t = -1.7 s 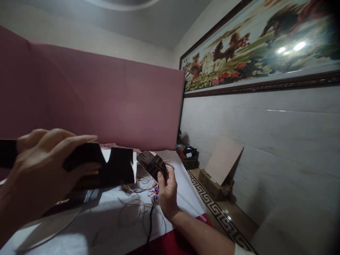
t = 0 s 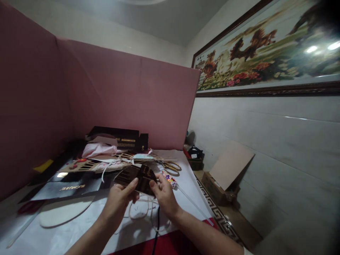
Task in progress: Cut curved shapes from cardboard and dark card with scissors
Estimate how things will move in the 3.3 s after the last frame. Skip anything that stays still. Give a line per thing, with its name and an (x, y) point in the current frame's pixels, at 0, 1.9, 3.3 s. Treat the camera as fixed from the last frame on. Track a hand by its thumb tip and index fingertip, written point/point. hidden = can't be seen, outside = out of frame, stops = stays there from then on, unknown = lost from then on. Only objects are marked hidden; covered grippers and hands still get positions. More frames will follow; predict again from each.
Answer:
dark patterned semicircular card: (137, 178) (125, 183) (127, 193)
left hand: (139, 177)/(138, 185) (127, 181)/(126, 187) unknown

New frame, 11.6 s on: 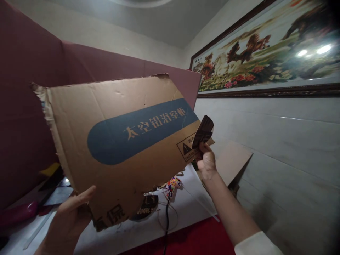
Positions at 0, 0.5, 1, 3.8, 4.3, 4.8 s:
dark patterned semicircular card: (203, 132) (201, 133) (208, 122) (148, 178) stops
brown cardboard sheet with blue label: (125, 142) (129, 137) (131, 153) (137, 138) (138, 139) (134, 140)
left hand: (99, 185)/(98, 171) (115, 182)/(108, 167) (86, 170)/(88, 163) unknown
right hand: (199, 142)/(200, 143) (197, 142)/(199, 144) (204, 131)/(207, 132) (173, 181)/(171, 182) (176, 182)/(173, 184) (171, 183)/(173, 183)

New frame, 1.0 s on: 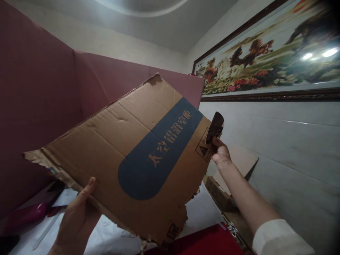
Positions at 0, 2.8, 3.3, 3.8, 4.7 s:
dark patterned semicircular card: (215, 127) (157, 186) stops
brown cardboard sheet with blue label: (138, 159) (146, 144) (147, 146) (143, 147) (141, 147)
right hand: (211, 137)/(214, 137) (182, 190)/(180, 190) (186, 192)/(182, 192) (181, 192)/(181, 191) (181, 193)/(179, 193)

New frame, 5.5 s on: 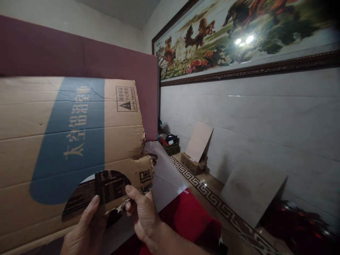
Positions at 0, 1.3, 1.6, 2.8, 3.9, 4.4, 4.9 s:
dark patterned semicircular card: (97, 192) (100, 193) (104, 192) (101, 194) hidden hidden hidden
gold-handled scissors: hidden hidden hidden hidden (152, 158) (163, 158) (199, 199)
left hand: (103, 199)/(102, 194) (103, 195)/(101, 187) (106, 197)/(104, 187) (105, 196)/(105, 189) unknown
right hand: (127, 186)/(132, 182) (129, 187)/(133, 183) (130, 185)/(132, 185) (132, 184)/(134, 186) (156, 158)/(157, 154) (164, 153)/(164, 154) (217, 201)/(189, 203)

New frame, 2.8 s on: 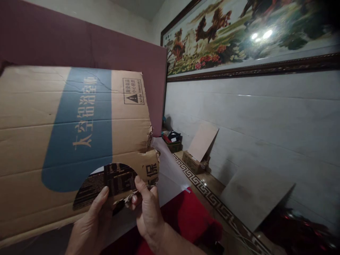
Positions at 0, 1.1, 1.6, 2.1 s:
gold-handled scissors: hidden (155, 153) (166, 154) (202, 198)
right hand: (136, 177)/(137, 180) (159, 154)/(160, 150) (168, 149)/(167, 150) (222, 201)/(191, 200)

